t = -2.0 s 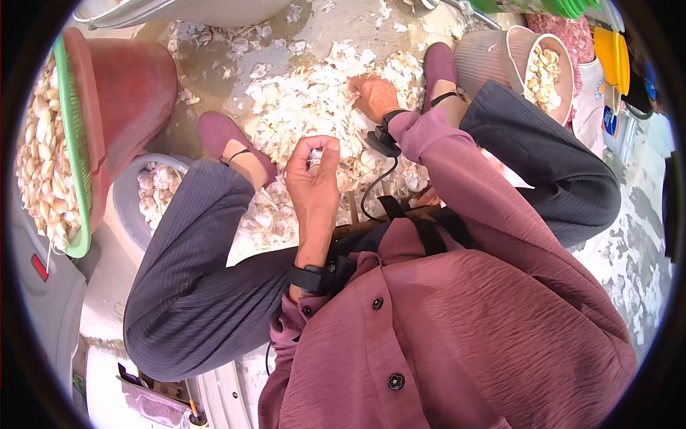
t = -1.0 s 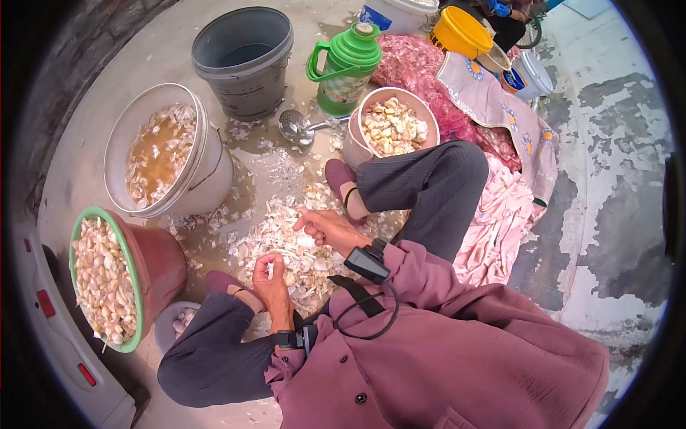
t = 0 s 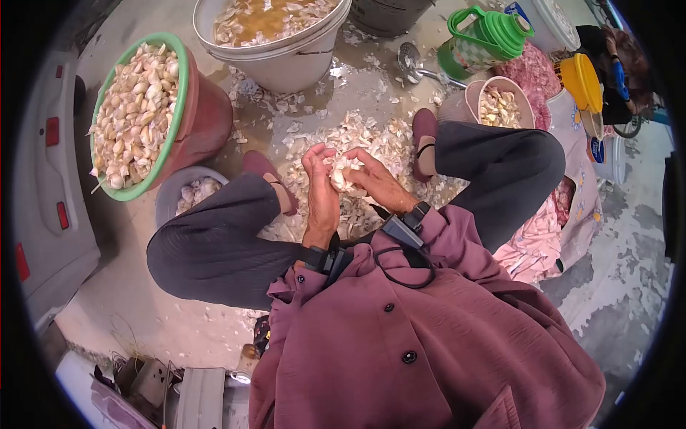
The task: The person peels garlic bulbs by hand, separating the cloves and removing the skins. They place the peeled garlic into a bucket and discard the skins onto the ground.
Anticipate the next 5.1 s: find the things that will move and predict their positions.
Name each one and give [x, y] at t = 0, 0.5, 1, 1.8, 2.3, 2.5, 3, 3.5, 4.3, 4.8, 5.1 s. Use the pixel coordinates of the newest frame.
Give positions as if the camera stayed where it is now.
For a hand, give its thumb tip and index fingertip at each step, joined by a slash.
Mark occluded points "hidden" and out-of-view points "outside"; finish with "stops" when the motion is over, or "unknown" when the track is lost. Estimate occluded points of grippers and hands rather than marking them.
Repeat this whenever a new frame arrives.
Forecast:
partly split garlic bulb: [341, 172] [334, 175] [347, 187] [354, 177] [346, 170] [346, 177] [344, 179] [341, 179] [335, 192] [348, 195] [348, 196]
handful of garlic cloves: hidden hidden hidden hidden [383, 163] [373, 170] [380, 170] [379, 171] [383, 182] [369, 189] [381, 179]
left hand: [310, 154]/[323, 143] [344, 180]/[335, 159] [364, 193]/[345, 173] [363, 181]/[359, 161] [359, 179]/[345, 156] [358, 181]/[347, 163] [350, 181]/[350, 171] [340, 179]/[340, 172] [344, 178]/[345, 184] [324, 170]/[337, 187] [335, 170]/[335, 187]
right hand: [346, 173]/[343, 163] [366, 147]/[366, 161] [350, 177]/[352, 184] [374, 157]/[358, 169] [359, 172]/[361, 169] [351, 178]/[363, 172] [359, 179]/[368, 174] [362, 175]/[366, 173] [360, 187]/[369, 180] [367, 175]/[361, 181] [359, 187]/[365, 183]

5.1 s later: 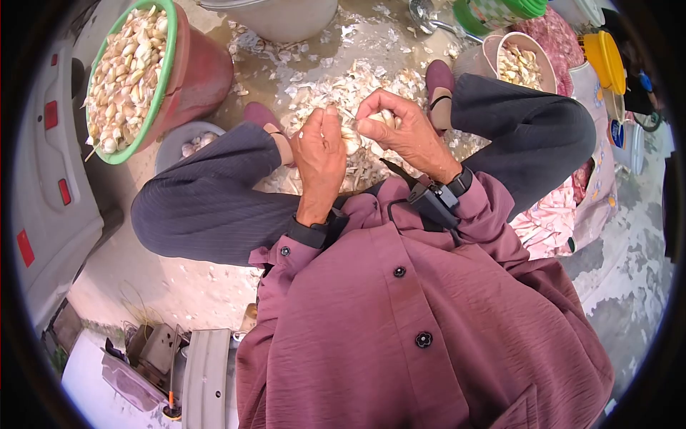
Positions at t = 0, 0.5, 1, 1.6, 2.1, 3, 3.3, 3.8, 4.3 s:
partly split garlic bulb: [347, 139] [359, 149] [324, 136] [328, 115] [338, 116] [330, 113] [313, 116] hidden hidden
handful of garlic cloves: [384, 119] [388, 128] [487, 79] [402, 112] [389, 118] [369, 127] [393, 108] [389, 100] hidden
left hand: [331, 109]/[333, 130] [344, 117]/[346, 139] [305, 112]/[326, 122] [331, 90]/[334, 109] [347, 99]/[342, 113] [332, 98]/[336, 98] [324, 99]/[326, 102] [359, 120]/[353, 111] [146, 246]/[145, 243]
right hand: [357, 126]/[366, 124] [364, 135]/[362, 138] [496, 66]/[482, 64] [380, 108]/[377, 111] [358, 114]/[361, 112] [364, 98]/[354, 105] [402, 87]/[373, 91] [393, 91]/[382, 83] unknown

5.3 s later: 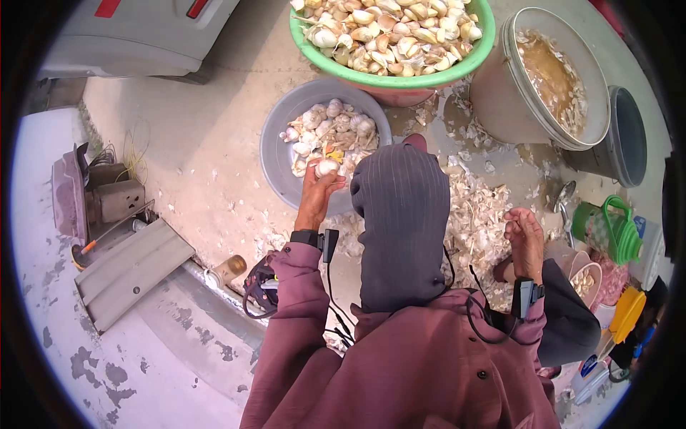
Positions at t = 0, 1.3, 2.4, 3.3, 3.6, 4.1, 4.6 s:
white garlic bulb with stem: [327, 167] [551, 298] [534, 273] [526, 281] [522, 276] [520, 256] [510, 266]
left hand: [337, 172]/[329, 159] [524, 301]/[539, 263] [509, 267]/[522, 245] [507, 275]/[511, 259] [507, 273]/[505, 255] [502, 251]/[503, 234] [501, 258]/[494, 252]
right hand: [523, 213]/[514, 212] [577, 257]/[565, 257] [525, 265]/[511, 266] [510, 267]/[499, 265] [505, 269]/[500, 260] [517, 256]/[506, 256] [505, 257]/[498, 256]

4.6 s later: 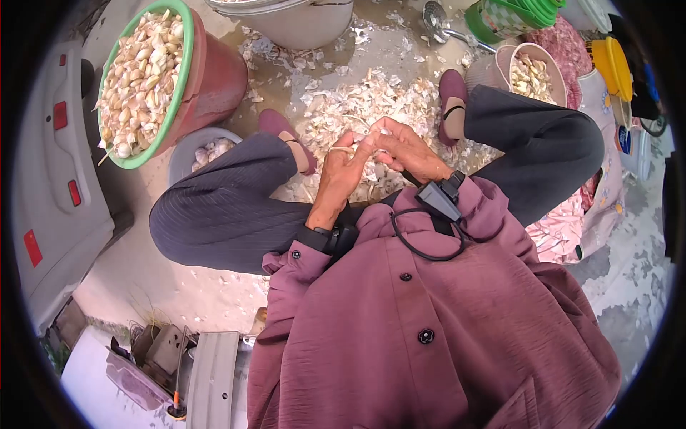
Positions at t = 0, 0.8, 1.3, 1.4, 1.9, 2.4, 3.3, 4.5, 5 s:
white garlic bulb with stem: [359, 147] [368, 153] [357, 137] [362, 137] [348, 130] [354, 127] [359, 129] [370, 128] [351, 132]
few loose garlic cloves: hidden [388, 148] outside hidden hidden hidden hidden hidden hidden
left hand: [372, 141]/[368, 140] [376, 151]/[374, 159] [374, 145]/[362, 122] [377, 147]/[366, 123] [365, 129]/[349, 120] [369, 126]/[356, 118] [373, 129]/[361, 119] [386, 139]/[363, 113] [352, 122]/[352, 113]
right hand: [374, 136]/[371, 141] [388, 118]/[371, 134] outside outside [375, 79]/[374, 78] [356, 101]/[353, 89] [367, 89]/[371, 92] [370, 121]/[375, 103] [381, 113]/[387, 95]

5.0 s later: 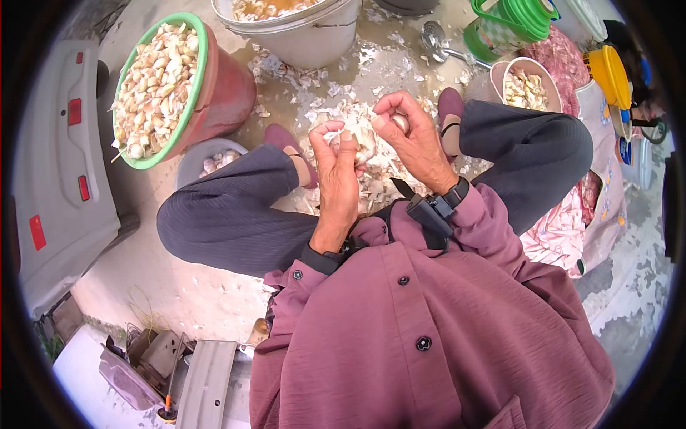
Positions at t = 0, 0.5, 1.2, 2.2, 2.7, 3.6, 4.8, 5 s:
white garlic bulb with stem: [345, 143] [349, 141] [349, 141] [355, 150] [328, 141] [361, 138] [368, 148] [364, 150]
few unpeeled garlic cloves: [399, 122] [399, 134] hidden [374, 143] outside hidden hidden hidden
left hand: [346, 133]/[346, 126] [360, 137]/[355, 127] [343, 134]/[348, 132] [329, 133]/[344, 136] [337, 131]/[332, 132] [375, 147]/[359, 125] [375, 152]/[369, 133] [371, 154]/[368, 134]
right hand: [372, 125]/[378, 109] [376, 136]/[379, 136] [361, 143]/[366, 133] [375, 137]/[367, 142] unknown

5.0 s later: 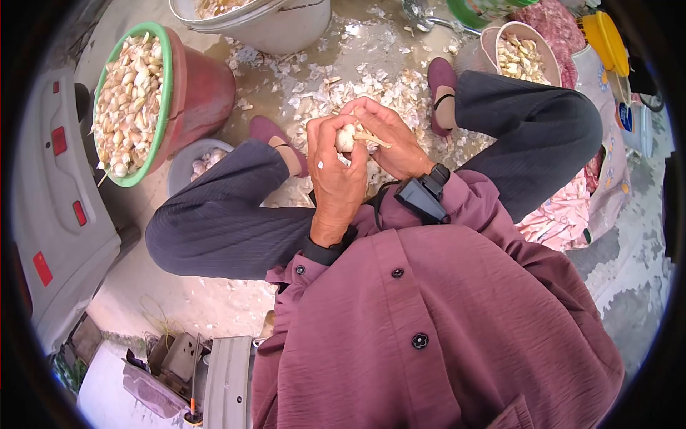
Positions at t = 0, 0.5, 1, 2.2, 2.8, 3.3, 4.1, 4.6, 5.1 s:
white garlic bulb with stem: [347, 138] [302, 141] [312, 141] [330, 138] [351, 126] [341, 124] [332, 139] hidden hidden
few pale garlic cloves: hidden [375, 116] [391, 98] hidden hidden hidden hidden hidden hidden
left hand: [355, 142]/[350, 120] [315, 138]/[306, 122] [327, 137]/[321, 122] [345, 136]/[340, 123] [357, 128]/[349, 110] [338, 122]/[342, 119] [341, 133]/[347, 138] [297, 147]/[288, 129] [289, 136]/[286, 123]
right hand: [358, 110]/[343, 114] [388, 87]/[359, 96] [432, 71]/[378, 70] [539, 77]/[503, 56] [350, 105]/[345, 113] [346, 111]/[339, 103] [366, 110]/[366, 118] [328, 114]/[339, 103] [261, 95]/[250, 88]

